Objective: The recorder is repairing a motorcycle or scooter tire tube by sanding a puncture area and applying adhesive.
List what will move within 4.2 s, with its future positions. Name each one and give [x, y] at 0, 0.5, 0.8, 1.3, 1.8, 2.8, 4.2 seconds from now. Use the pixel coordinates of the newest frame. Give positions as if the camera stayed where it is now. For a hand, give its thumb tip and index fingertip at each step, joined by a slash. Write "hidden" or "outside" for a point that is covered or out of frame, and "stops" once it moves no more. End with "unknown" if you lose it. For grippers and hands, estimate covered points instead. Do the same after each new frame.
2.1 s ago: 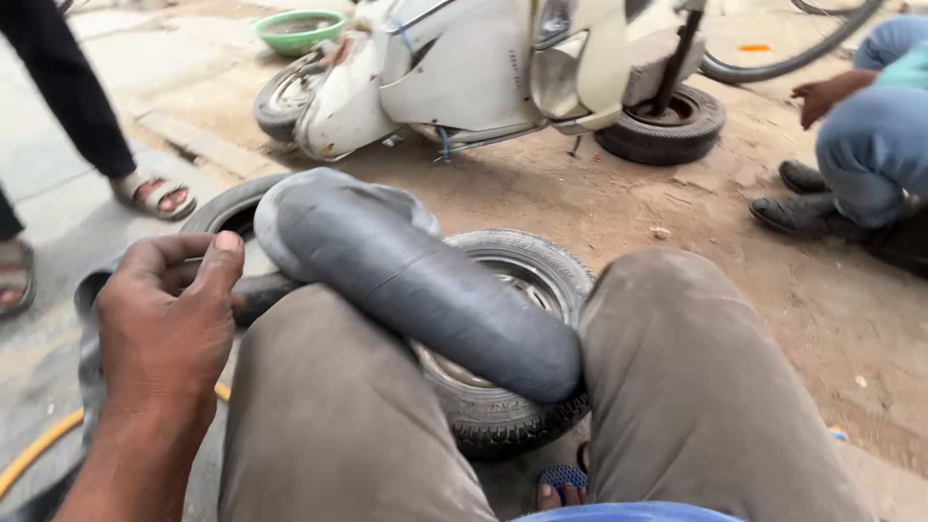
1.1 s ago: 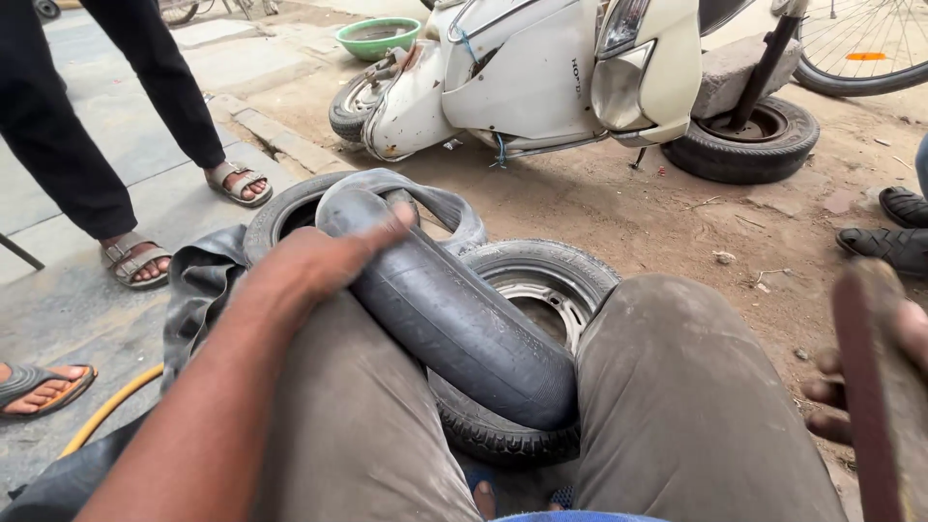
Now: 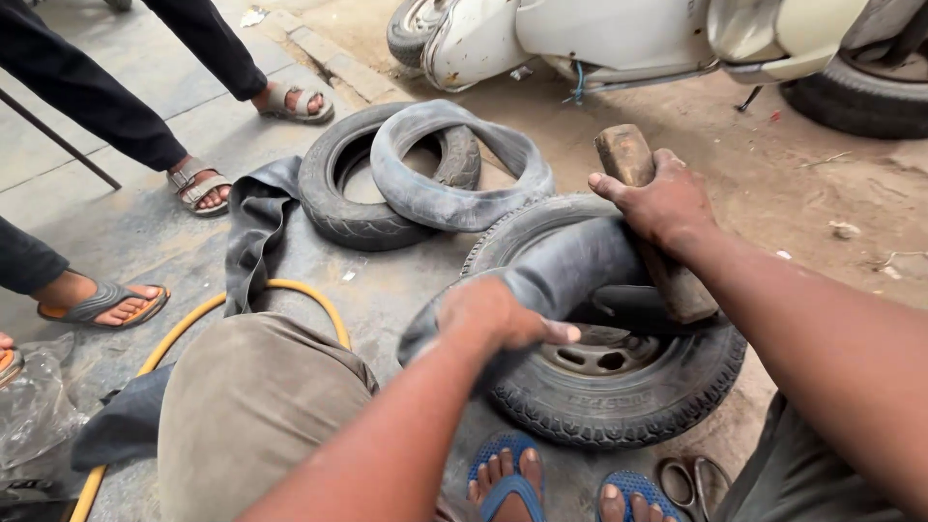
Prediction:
black rubber inner tube with blue stripe: [558, 283] [551, 281] [548, 285] [548, 289] hidden [321, 499] [438, 496]
wooden sanding block with red sandpaper: [655, 225] [587, 247] [576, 250] [663, 277] [588, 19] [476, 186] [571, 348]
left hand: [572, 339]/[487, 299] [569, 338]/[496, 344] [565, 333]/[493, 340] [526, 325]/[489, 265] [217, 291]/[127, 138] [399, 328]/[415, 289] [490, 348]/[515, 297]
right hand: [591, 183]/[651, 175] [540, 234]/[579, 209] [536, 246]/[571, 226] [583, 237]/[631, 227] outside [382, 179]/[431, 102] [492, 282]/[495, 161]

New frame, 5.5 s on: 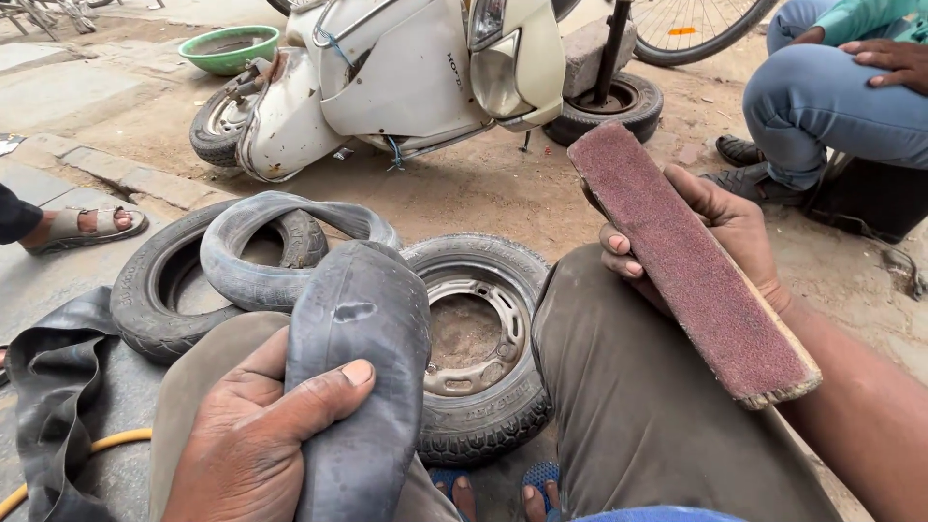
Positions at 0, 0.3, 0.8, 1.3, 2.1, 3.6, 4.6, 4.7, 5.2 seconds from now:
black rubber inner tube with blue stripe: [362, 384] [369, 383] [384, 334] [372, 404] [365, 463] outside outside [410, 500] [394, 499]
wooden sanding block with red sandpaper: [690, 261] [716, 258] [752, 255] [635, 231] [585, 181] [444, 412] [448, 405] [403, 211] [386, 184]
left hand: [360, 371]/[367, 329] [367, 355]/[380, 322] [375, 347]/[371, 313] [368, 317]/[380, 275] [353, 356]/[356, 327] [354, 396]/[364, 340] [376, 396]/[376, 333] [399, 377]/[390, 315] [380, 387]/[363, 308]
right hand: [678, 172]/[635, 173] [701, 163]/[649, 166] [737, 157]/[666, 153] [603, 146]/[544, 152] [501, 208]/[495, 180] [395, 410]/[358, 293] [321, 327]/[325, 185] [331, 144]/[354, 91] [320, 142]/[340, 101]

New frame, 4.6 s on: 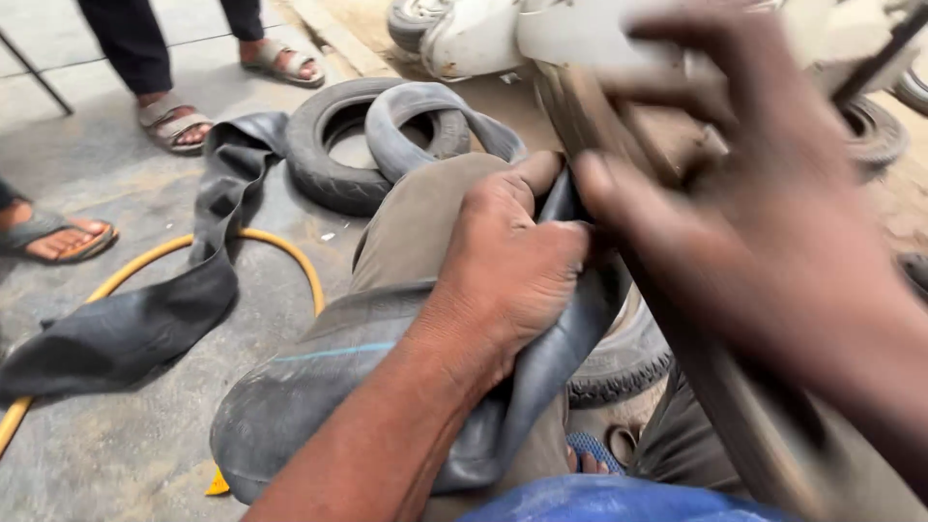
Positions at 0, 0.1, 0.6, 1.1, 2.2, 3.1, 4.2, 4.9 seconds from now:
black rubber inner tube with blue stripe: [548, 362] [591, 357] [571, 350] [577, 342] [525, 342] [525, 322] [549, 355] [553, 321]
wooden sanding block with red sandpaper: [682, 290] [668, 108] [661, 74] [718, 77] [669, 279] [764, 232] [686, 295] [756, 87]
left hand: [612, 248]/[628, 195] [643, 242]/[654, 183] [619, 242]/[622, 168] [625, 253]/[633, 179] [583, 245]/[600, 167] [574, 241]/[586, 162] [621, 267]/[635, 230] [612, 245]/[636, 189]
right hand: [602, 155]/[684, 11] [646, 1]/outside outside [706, 13]/[720, 8] [587, 67]/[616, 27] [684, 111]/[744, 21] [637, 168]/[677, 99] outside

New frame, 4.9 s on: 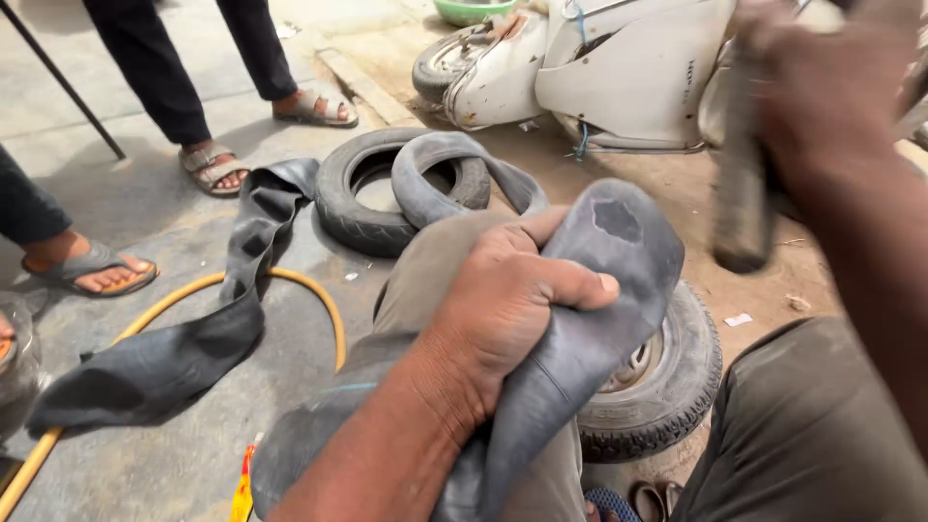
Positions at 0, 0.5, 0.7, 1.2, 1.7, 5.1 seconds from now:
black rubber inner tube with blue stripe: [558, 362] [552, 371] [539, 380] [539, 380] [527, 370] [512, 366]
wooden sanding block with red sandpaper: [744, 145] [716, 137] [675, 338] [675, 343] [676, 329] hidden
left hand: [612, 291]/[634, 239] [590, 285]/[601, 224] [593, 280]/[609, 214] [592, 291]/[613, 245] [589, 281]/[607, 230] [554, 252]/[569, 232]
right hand: [718, 54]/[770, 14] [666, 85]/[691, 63] [642, 216]/[677, 135] [670, 177]/[686, 131] [596, 97]/[626, 107] unknown

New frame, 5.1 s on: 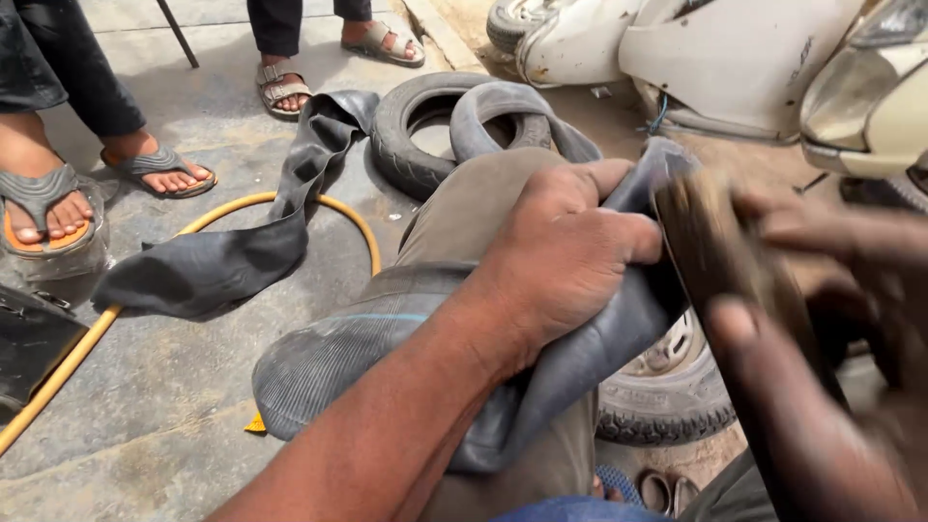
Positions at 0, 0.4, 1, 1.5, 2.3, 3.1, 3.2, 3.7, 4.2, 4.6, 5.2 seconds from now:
black rubber inner tube with blue stripe: [587, 360] [611, 345] [595, 385] [606, 382] [572, 355] [601, 379] [593, 398] [608, 411] [594, 387] [598, 373] [596, 384]
wooden sanding block with red sandpaper: hidden hidden [771, 331] [807, 374] [757, 272] outside [756, 328] [759, 352] [843, 315] [919, 281] [754, 347]
left hand: [669, 241]/[688, 220] [689, 249]/[712, 227] [694, 273]/[714, 252] [713, 274]/[747, 244] [666, 273]/[663, 242] [663, 296]/[678, 249] [663, 301]/[679, 253] [673, 302]/[697, 242] [663, 285]/[682, 227] [656, 292]/[677, 229] [663, 296]/[685, 206]

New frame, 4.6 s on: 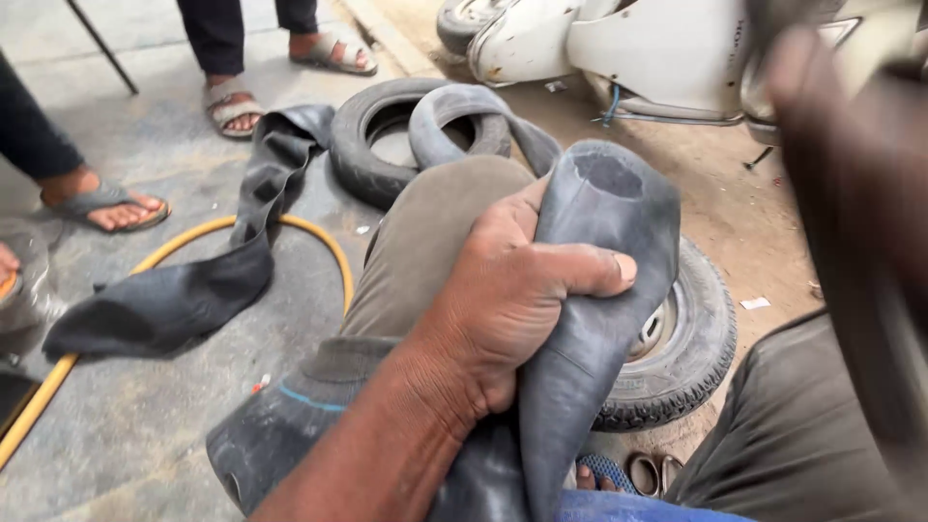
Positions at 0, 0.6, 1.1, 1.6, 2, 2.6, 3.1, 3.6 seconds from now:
black rubber inner tube with blue stripe: [577, 355] [576, 366] [573, 376] [570, 377] [561, 363] [594, 396] [604, 395] [614, 400]
wooden sanding block with red sandpaper: [856, 232] [719, 312] [714, 315] [710, 300] [750, 293] [678, 185] [675, 159] [683, 135]
left hand: [623, 270]/[636, 207] [629, 273]/[641, 184] [638, 287]/[653, 194] [634, 286]/[651, 195] [614, 283]/[625, 188] [654, 319]/[674, 202] [659, 317]/[665, 189] [676, 324]/[689, 200]
right hand: [747, 180]/[785, 109] [623, 93]/[668, 63] [670, 59]/[724, 24] [660, 100]/[723, 73] [630, 57]/[691, 61] [630, 59]/[698, 37] [643, 41]/[708, 20] [666, 21]/outside

